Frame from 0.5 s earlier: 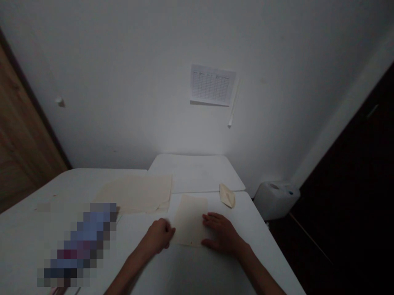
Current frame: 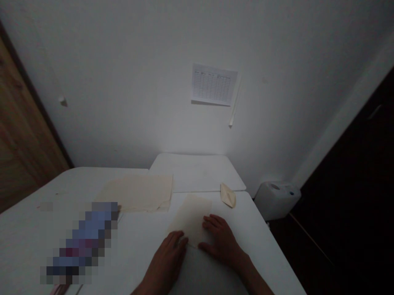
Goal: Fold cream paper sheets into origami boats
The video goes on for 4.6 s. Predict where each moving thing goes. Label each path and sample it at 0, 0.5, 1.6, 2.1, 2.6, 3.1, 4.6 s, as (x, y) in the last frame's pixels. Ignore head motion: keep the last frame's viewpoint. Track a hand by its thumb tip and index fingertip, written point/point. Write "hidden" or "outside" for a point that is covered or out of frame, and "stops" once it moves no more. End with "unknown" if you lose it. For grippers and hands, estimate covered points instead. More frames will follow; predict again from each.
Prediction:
left hand: (182, 249)/(188, 241) (186, 243)/(181, 225) (188, 245)/(180, 223) (187, 246)/(179, 224) (187, 245)/(179, 224) (187, 246)/(179, 224) (187, 249)/(182, 227)
right hand: (202, 247)/(203, 226) (204, 244)/(201, 232) (204, 250)/(191, 245) (222, 223)/(215, 217) (216, 233)/(207, 225) (209, 245)/(198, 232) (216, 238)/(211, 223)

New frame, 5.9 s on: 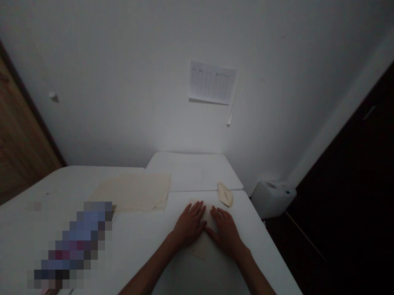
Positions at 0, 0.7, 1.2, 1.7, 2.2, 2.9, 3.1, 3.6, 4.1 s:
cream paper sheet: (198, 230) (193, 232) (191, 233) (189, 234) (184, 231) (190, 222) (190, 223) (191, 225) (191, 238)
left hand: (205, 223)/(207, 208) (188, 229)/(187, 209) (184, 226)/(183, 210) (182, 227)/(184, 208) (176, 213)/(170, 200) (181, 220)/(182, 212) (183, 221)/(184, 218) (182, 221)/(184, 221) (186, 227)/(183, 236)
right hand: (208, 228)/(210, 211) (205, 233)/(209, 207) (203, 220)/(204, 207) (203, 217)/(204, 204) (200, 218)/(201, 213) (205, 215)/(205, 217) (203, 217)/(201, 215) (202, 219)/(202, 223) (208, 211)/(207, 214)

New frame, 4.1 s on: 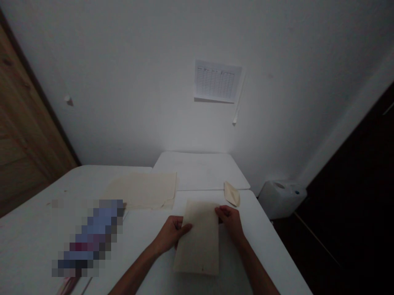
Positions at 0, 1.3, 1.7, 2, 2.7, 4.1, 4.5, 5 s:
cream paper sheet: (199, 236) (200, 222) (199, 227) (199, 230) (197, 238) (201, 233) (201, 234) (202, 226)
left hand: (194, 225)/(191, 234) (185, 216)/(187, 217) (184, 215)/(187, 216) (183, 215)/(187, 215) (181, 209)/(185, 207) (191, 217)/(190, 228) stops
right hand: (216, 209)/(215, 213) (213, 217)/(212, 216) (213, 217)/(212, 217) (217, 213)/(213, 216) (202, 229)/(198, 222) (200, 220)/(203, 206) (199, 222)/(203, 206) (209, 208)/(207, 201)

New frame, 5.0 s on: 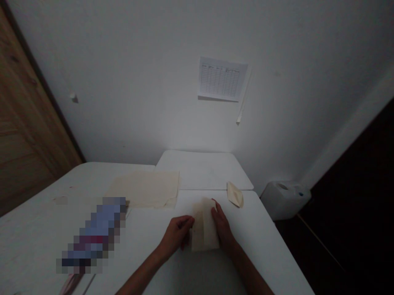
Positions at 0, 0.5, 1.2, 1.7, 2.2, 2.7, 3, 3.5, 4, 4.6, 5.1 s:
cream paper sheet: (204, 225) (204, 216) (204, 222) (204, 222) (204, 222) (203, 224) (203, 224) (200, 210) (200, 204) (196, 209) (189, 209)
left hand: (195, 219)/(194, 230) (187, 211)/(182, 221) (185, 210)/(182, 219) (186, 210)/(181, 220) (186, 210)/(181, 220) (183, 208)/(182, 215) (184, 208)/(182, 215) (183, 208)/(181, 216) (184, 209)/(181, 218) (184, 208)/(182, 222) (185, 208)/(186, 223)
right hand: (213, 208)/(210, 200) (222, 204)/(217, 206) (223, 203)/(222, 210) (223, 203)/(220, 208) (223, 203)/(221, 209) (222, 204)/(220, 210) (224, 203)/(221, 209) (220, 205)/(218, 207) (218, 206)/(218, 206) (215, 211)/(213, 209) (196, 227)/(188, 225)

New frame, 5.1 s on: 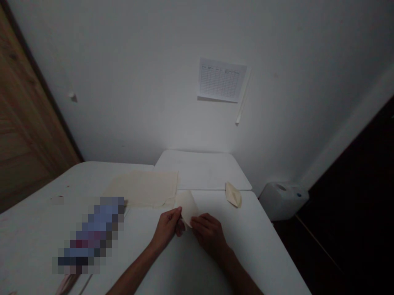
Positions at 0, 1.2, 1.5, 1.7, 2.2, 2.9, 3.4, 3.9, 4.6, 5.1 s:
cream paper sheet: (188, 209) (205, 226) (207, 226) (206, 226) (202, 239) (202, 241) (202, 242) (201, 245) (199, 244) (194, 251)
left hand: (183, 208)/(184, 223) (194, 225)/(196, 218) (194, 236)/(204, 233) (195, 232)/(201, 231) (196, 221)/(193, 226) (193, 218)/(191, 219) (193, 218)/(192, 221) (193, 219)/(192, 222) (191, 218)/(191, 221) (193, 220)/(193, 225)
right hand: (194, 227)/(186, 225) (206, 211)/(210, 203) (208, 211)/(211, 203) (209, 208)/(210, 201) (204, 216)/(204, 209) (203, 217)/(203, 211) (203, 218)/(203, 212) (204, 218)/(203, 217) (209, 216)/(211, 217) (206, 226)/(211, 224)

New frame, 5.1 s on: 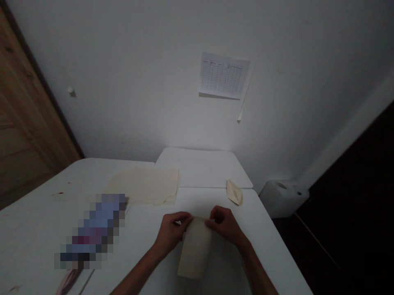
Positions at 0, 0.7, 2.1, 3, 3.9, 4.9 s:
cream paper sheet: (196, 247) (194, 248) (196, 242) (196, 239) (199, 239) (195, 227)
left hand: (194, 217)/(194, 222) (193, 218)/(192, 223) (191, 215)/(191, 217) (190, 213)/(189, 216) (191, 213)/(190, 215) (188, 211)/(188, 214)
right hand: (207, 223)/(212, 222) (207, 227)/(211, 228) (208, 217)/(211, 218) (213, 209)/(211, 214) (207, 213)/(207, 218) (207, 213)/(204, 209)

